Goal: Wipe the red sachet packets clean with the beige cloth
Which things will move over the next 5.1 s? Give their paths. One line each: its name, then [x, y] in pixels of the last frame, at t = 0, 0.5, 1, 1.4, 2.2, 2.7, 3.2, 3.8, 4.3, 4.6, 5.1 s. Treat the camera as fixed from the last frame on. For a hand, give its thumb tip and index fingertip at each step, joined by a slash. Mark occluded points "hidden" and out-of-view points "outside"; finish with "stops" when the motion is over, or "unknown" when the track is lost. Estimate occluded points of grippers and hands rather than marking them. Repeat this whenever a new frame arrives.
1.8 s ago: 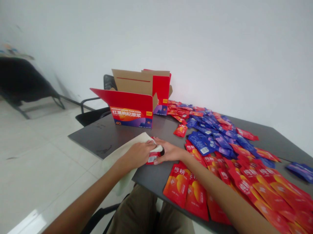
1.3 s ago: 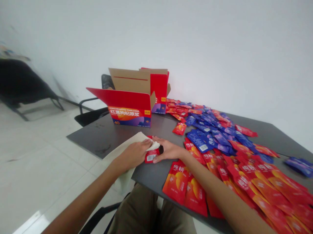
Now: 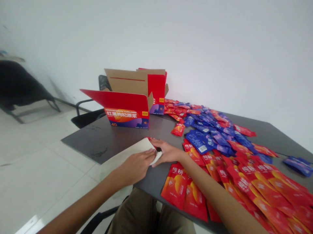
beige cloth: [120, 159] [118, 153] [118, 156] [117, 158] [118, 159] [119, 152] [118, 152] [116, 152] [118, 153] [116, 151] [119, 156]
left hand: [146, 159]/[157, 151] [144, 153]/[154, 146] [143, 155]/[154, 146] [143, 157]/[154, 148] [144, 158]/[155, 151] [143, 153]/[153, 146] [143, 154]/[153, 147] [142, 153]/[152, 146] [142, 153]/[152, 146] [142, 150]/[151, 144] [143, 154]/[153, 148]

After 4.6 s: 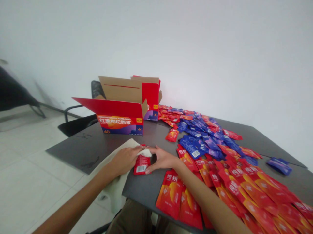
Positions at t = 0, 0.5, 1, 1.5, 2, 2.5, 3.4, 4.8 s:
beige cloth: [109, 161] [111, 166] [111, 163] [109, 162] [112, 169] [108, 161] [112, 165] [109, 162]

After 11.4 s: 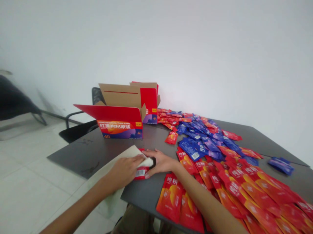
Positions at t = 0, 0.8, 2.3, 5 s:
beige cloth: [109, 168] [104, 166] [105, 169] [94, 177]
red sachet packet: [142, 168] [140, 166] [141, 168] [154, 152]
left hand: [135, 167]/[145, 159] [134, 165]/[142, 157] [134, 167]/[143, 159] [111, 159]/[118, 151]
right hand: [146, 181]/[139, 153] [146, 180]/[140, 153] [146, 180]/[140, 153] [158, 159]/[155, 156]

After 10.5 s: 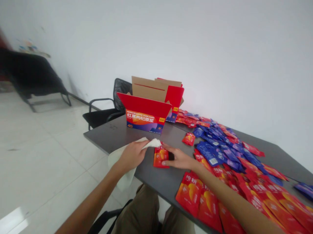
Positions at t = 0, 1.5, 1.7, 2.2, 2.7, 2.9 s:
beige cloth: [120, 156] [131, 151] [130, 156] [132, 149] [130, 154] [131, 151]
left hand: [146, 147]/[153, 142] [155, 155]/[165, 151] [154, 159]/[166, 153] [154, 156]/[164, 150] [155, 159]/[165, 155] [154, 157]/[165, 153]

